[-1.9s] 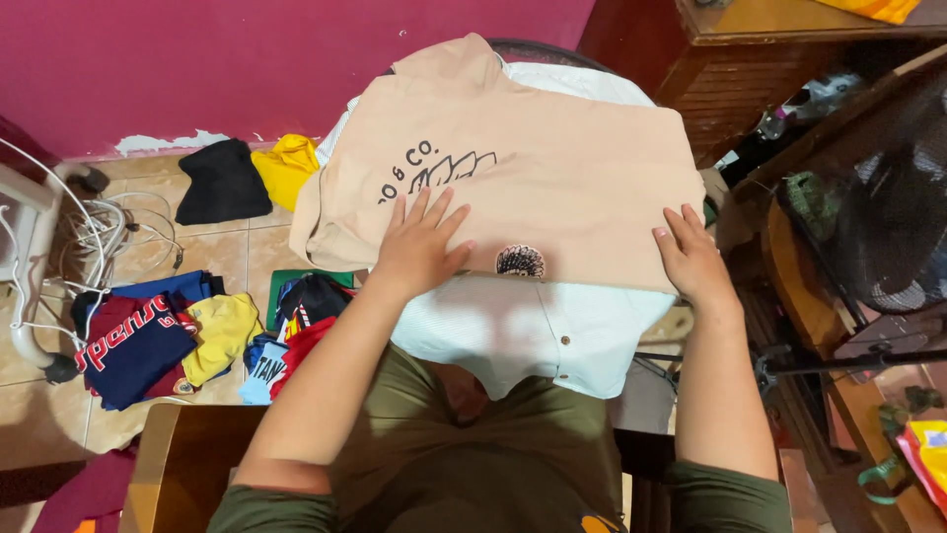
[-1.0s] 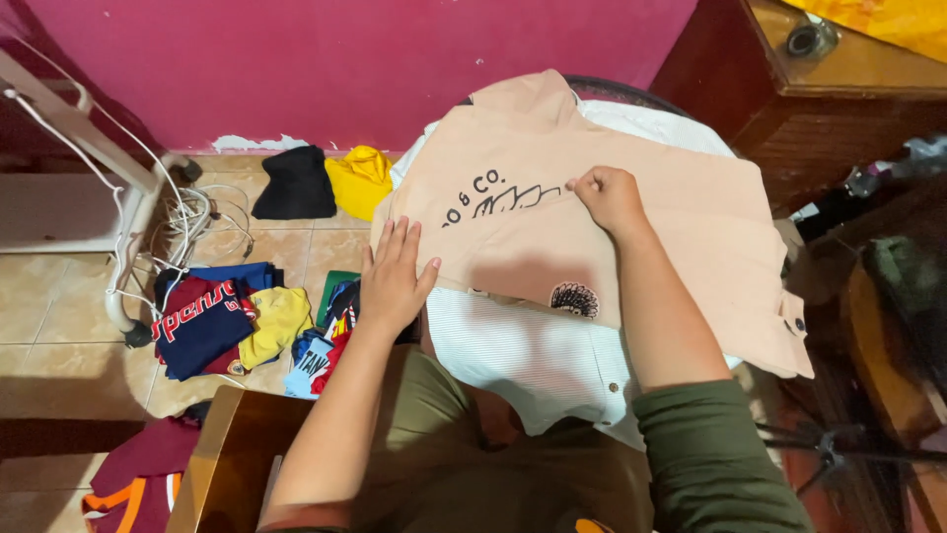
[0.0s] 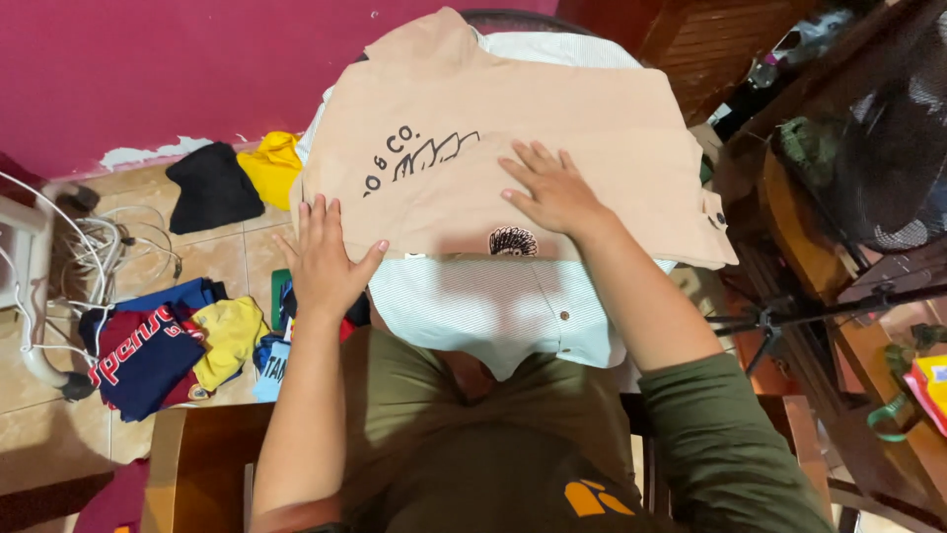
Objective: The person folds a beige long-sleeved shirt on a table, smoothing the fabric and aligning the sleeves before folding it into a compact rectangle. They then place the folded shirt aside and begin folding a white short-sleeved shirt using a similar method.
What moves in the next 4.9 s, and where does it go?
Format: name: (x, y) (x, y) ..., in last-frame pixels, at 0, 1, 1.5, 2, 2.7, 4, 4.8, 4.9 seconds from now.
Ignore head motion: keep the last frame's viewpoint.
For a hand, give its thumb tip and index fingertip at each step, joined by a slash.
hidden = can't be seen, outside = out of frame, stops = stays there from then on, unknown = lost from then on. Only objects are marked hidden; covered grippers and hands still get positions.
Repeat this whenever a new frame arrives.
beige long-sleeved shirt: (496, 160) (505, 163) (502, 160) (514, 165) (496, 189) stops
left hand: (382, 246)/(335, 204) (385, 250)/(337, 207) (317, 233)/(306, 241) (291, 193)/(261, 183) (281, 200)/(239, 176) (419, 237)/(402, 197) (423, 236)/(404, 204) (423, 237)/(403, 205)
right hand: (505, 193)/(502, 164) (743, 240)/(703, 242) (729, 233)/(724, 232) (753, 241)/(760, 228) (684, 344)/(699, 316) (740, 302)/(774, 296) (615, 135)/(625, 114) (607, 128)/(616, 108)

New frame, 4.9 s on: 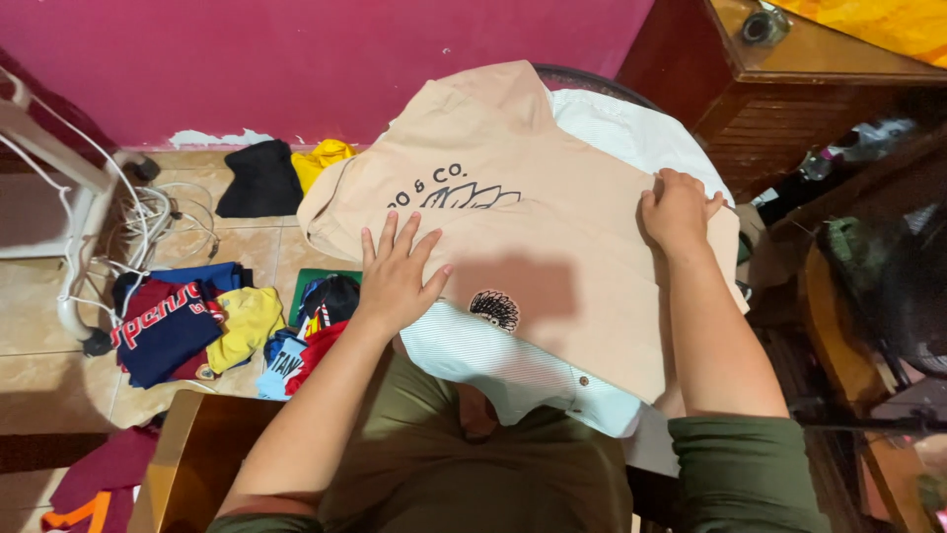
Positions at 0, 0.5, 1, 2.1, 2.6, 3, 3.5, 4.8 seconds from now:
beige long-sleeved shirt: (525, 230) (526, 232) (529, 229) (517, 228) (516, 218) (522, 208) (533, 218) (537, 224)
left hand: (451, 268)/(438, 234) (463, 255)/(445, 230) (534, 165)/(521, 136) (530, 171)/(521, 132) (530, 172)/(526, 124) (530, 174)/(528, 121) (538, 167)/(518, 131) (546, 72)/(528, 61)
right hand: (647, 194)/(660, 177) (641, 195)/(645, 189) (631, 195)/(637, 187) (510, 57)/(526, 75) (573, 36)/(576, 3) outside (699, 55)/(699, 24) (710, 193)/(697, 180)

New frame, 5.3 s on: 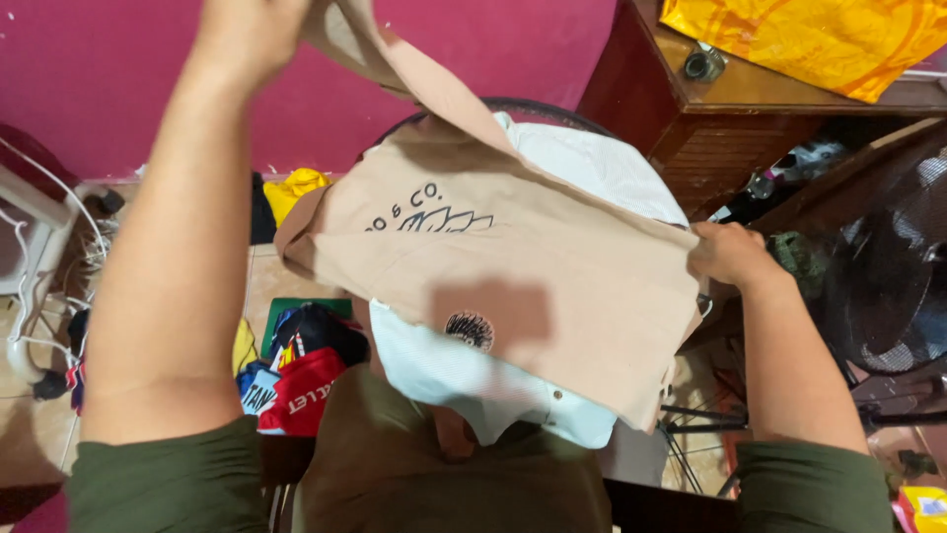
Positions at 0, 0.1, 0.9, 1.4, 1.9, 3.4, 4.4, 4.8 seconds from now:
beige long-sleeved shirt: (496, 259) (499, 256) (477, 288) (507, 282) (512, 271) (486, 293) (476, 284) (479, 287)
right hand: (698, 267)/(691, 233) (715, 267)/(691, 230) (736, 350)/(739, 340) (769, 327)/(756, 312) (798, 330)/(791, 313) (643, 366)/(633, 342) (536, 326)/(528, 281) (536, 324)/(529, 282)

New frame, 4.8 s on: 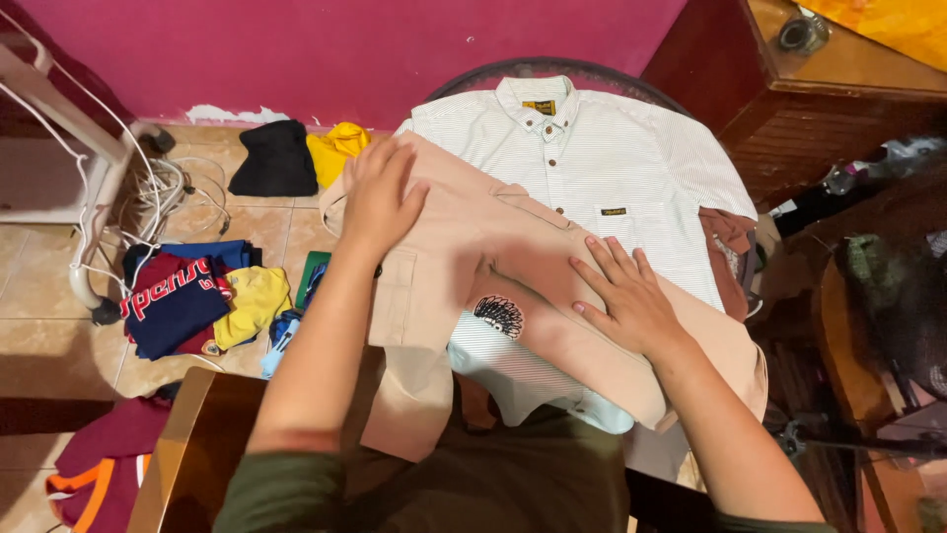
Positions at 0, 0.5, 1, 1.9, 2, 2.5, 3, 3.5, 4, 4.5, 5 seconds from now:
beige long-sleeved shirt: (518, 264) (506, 257) (506, 271) (489, 353) (488, 354) (508, 354) (502, 325) (491, 319) (512, 275) (537, 280) (535, 270)
left hand: (425, 185)/(412, 147) (414, 405)/(401, 381) (339, 486)/(349, 459) (325, 519)/(320, 448) (344, 524)/(342, 450) outside (397, 503)/(428, 485) (350, 500)/(368, 488) (454, 200)/(456, 173) (431, 182)/(443, 170) (426, 155)/(416, 152)
right hand: (574, 309)/(570, 264) (580, 305)/(578, 263) (587, 304)/(587, 269) outside outside outside outside outside outside (831, 352)/(836, 335) (753, 362)/(749, 356)

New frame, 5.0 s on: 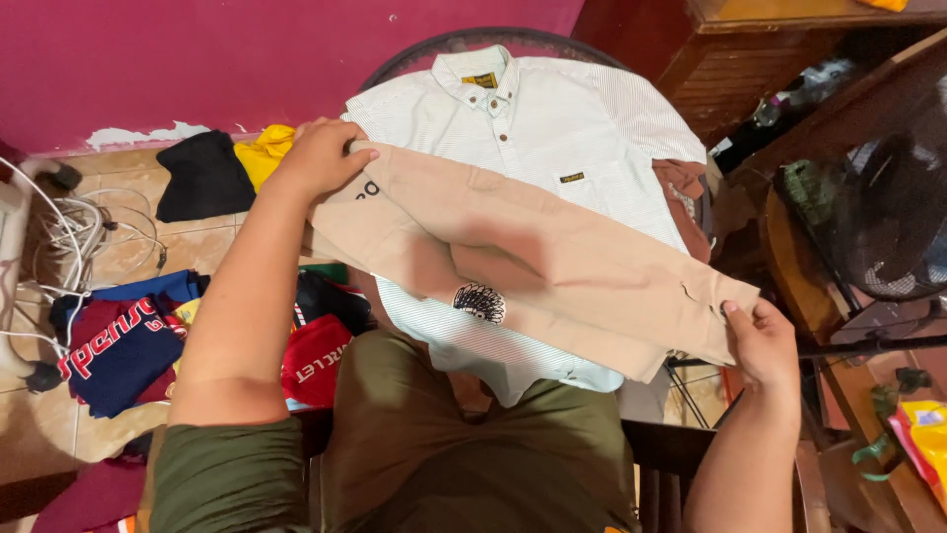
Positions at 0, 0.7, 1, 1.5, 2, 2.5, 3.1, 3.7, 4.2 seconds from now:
left hand: (375, 152)/(363, 150) (381, 140)/(377, 145) (382, 140)/(384, 145) (379, 143)/(376, 125) (526, 238)/(526, 189) (523, 310)/(529, 244) (520, 297)/(528, 240) unknown
right hand: (730, 302)/(724, 296) (463, 263)/(462, 260) (466, 293)/(468, 286) (516, 295)/(509, 292) (515, 329)/(510, 307) (636, 318)/(650, 290) (696, 336)/(687, 332) (698, 340)/(695, 335) (689, 352)/(716, 351)

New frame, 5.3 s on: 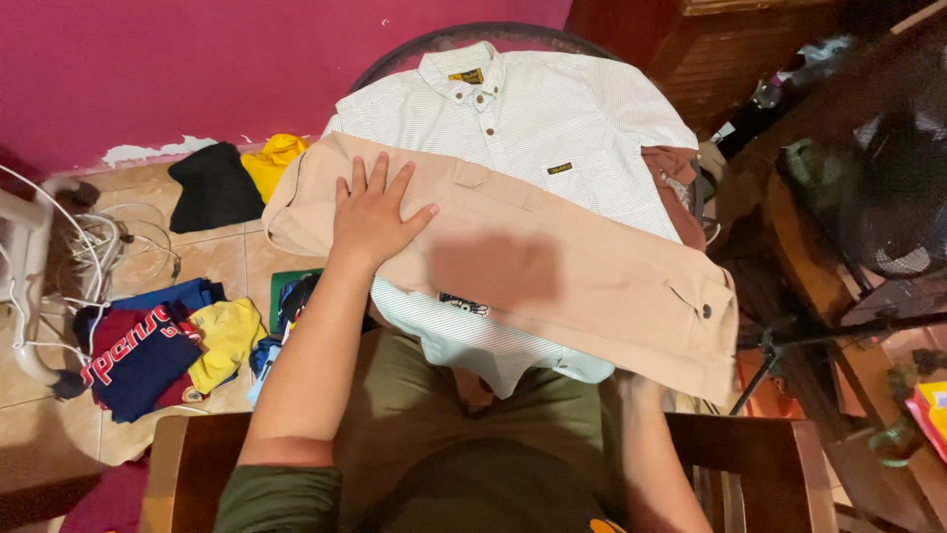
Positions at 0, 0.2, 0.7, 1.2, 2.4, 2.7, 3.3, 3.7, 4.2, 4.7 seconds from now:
beige long-sleeved shirt: (496, 255) (504, 258) (508, 256) (508, 254) (554, 237) (553, 246) (476, 250) (459, 217) (449, 229) (454, 233)
left hand: (435, 206)/(410, 167) (434, 207)/(410, 166) (434, 206)/(409, 163) (433, 208)/(408, 166) (621, 258)/(612, 202) (613, 262)/(609, 221) (476, 220)/(465, 182) (323, 149)/(368, 163) (371, 209)/(389, 203) (365, 158)/(357, 133)
right hand: (668, 335)/(659, 319) (704, 327)/(688, 304) (759, 332)/(738, 291) (757, 310)/(737, 309) (923, 244)/(914, 178) (815, 149)/(833, 75) (505, 127)/(474, 52) (343, 185)/(341, 158) (470, 172)/(468, 134) (467, 214)/(460, 173)

